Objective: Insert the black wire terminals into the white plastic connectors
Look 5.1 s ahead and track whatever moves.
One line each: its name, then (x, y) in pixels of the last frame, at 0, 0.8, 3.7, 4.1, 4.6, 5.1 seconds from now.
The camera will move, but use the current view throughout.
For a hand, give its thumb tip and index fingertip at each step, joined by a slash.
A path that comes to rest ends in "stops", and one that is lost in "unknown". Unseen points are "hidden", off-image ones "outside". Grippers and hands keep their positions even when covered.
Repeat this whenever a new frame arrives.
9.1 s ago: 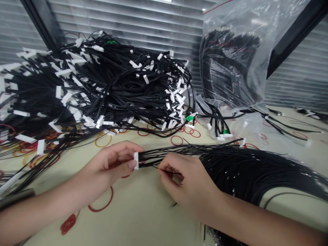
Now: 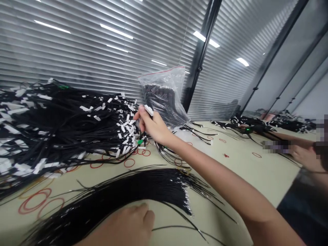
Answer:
black wire harness with white connector: (149, 112) (80, 170) (80, 191) (84, 192) (83, 194) (84, 189)
bundle of loose black wires with metal terminals: (123, 189) (141, 178) stops
left hand: (139, 231)/(150, 233) (76, 178)/(73, 181) unknown
right hand: (137, 104)/(136, 120) (88, 180)/(79, 165) (88, 197)/(93, 195) (102, 186)/(101, 195) (101, 188)/(97, 195) (107, 188)/(106, 200)

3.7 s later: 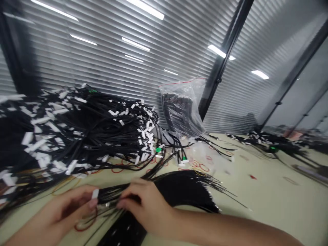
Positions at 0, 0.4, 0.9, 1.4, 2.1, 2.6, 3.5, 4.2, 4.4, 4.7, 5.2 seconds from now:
black wire harness with white connector: (109, 194) (112, 196) (111, 198) (113, 193) (112, 196) (112, 196) (111, 196) (113, 200) (112, 200) (111, 212) (113, 214)
right hand: (116, 202)/(120, 201) (130, 192)/(128, 202) (127, 194)/(124, 201) (133, 195)/(133, 208) (137, 194)/(132, 206) (139, 195)/(133, 205) (139, 198)/(130, 209) (138, 199)/(133, 208) (137, 201)/(132, 211) (133, 202)/(128, 214) (129, 208)/(123, 221)

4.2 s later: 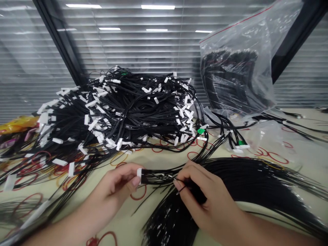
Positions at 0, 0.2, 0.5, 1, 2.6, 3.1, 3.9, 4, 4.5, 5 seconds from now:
black wire harness with white connector: (155, 177) (154, 177) (156, 188) (157, 190) (158, 200) (163, 174) (158, 181) (158, 182) (158, 182) (159, 185)
left hand: (142, 174)/(145, 174) (142, 176)/(145, 178) (144, 188)/(148, 180) (151, 191)/(155, 191) (155, 202)/(157, 209) (150, 180)/(147, 187) (152, 185)/(151, 190) (152, 185)/(153, 187) (157, 189)/(155, 192) (156, 193)/(158, 195)
right hand: (184, 182)/(180, 191) (181, 183)/(177, 193) (177, 184)/(173, 194) (173, 189)/(168, 199) (169, 196)/(164, 208) (186, 202)/(171, 214) (172, 183)/(166, 186) (173, 182)/(167, 186) (175, 187)/(168, 197) (175, 189)/(170, 200)

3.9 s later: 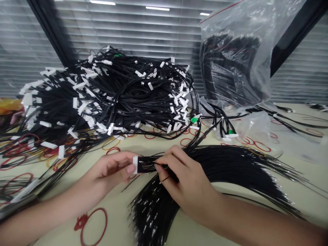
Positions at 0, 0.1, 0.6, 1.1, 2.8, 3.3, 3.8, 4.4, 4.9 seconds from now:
black wire harness with white connector: (147, 164) (147, 164) (146, 165) (147, 168) (146, 175) (147, 175) (148, 179) (147, 182) (149, 174)
left hand: (140, 167)/(140, 172) (140, 167)/(142, 170) (144, 170)/(143, 173) (143, 174)/(146, 176) (141, 181)/(145, 185) unknown
right hand: (160, 165)/(154, 168) (160, 164)/(155, 169) (162, 169)/(155, 178) (162, 171)/(157, 180) (158, 176)/(152, 183) (157, 184)/(157, 199) (160, 186)/(154, 197) (160, 196)/(153, 205) (151, 182)/(163, 186)

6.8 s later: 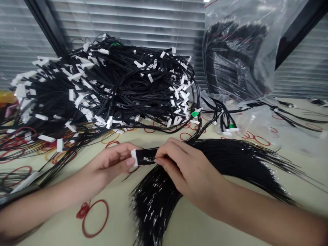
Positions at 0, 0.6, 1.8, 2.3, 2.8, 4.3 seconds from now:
black wire harness with white connector: (146, 156) (146, 163) (146, 165) (146, 165) (147, 165) hidden
left hand: (140, 158)/(144, 160) (141, 165)/(148, 167) (143, 168)/(151, 168) (143, 168)/(151, 169) (143, 170)/(153, 166) unknown
right hand: (161, 156)/(159, 165) (154, 166)/(153, 173) (156, 168)/(154, 177) (155, 166)/(152, 174) (154, 165)/(152, 172) unknown

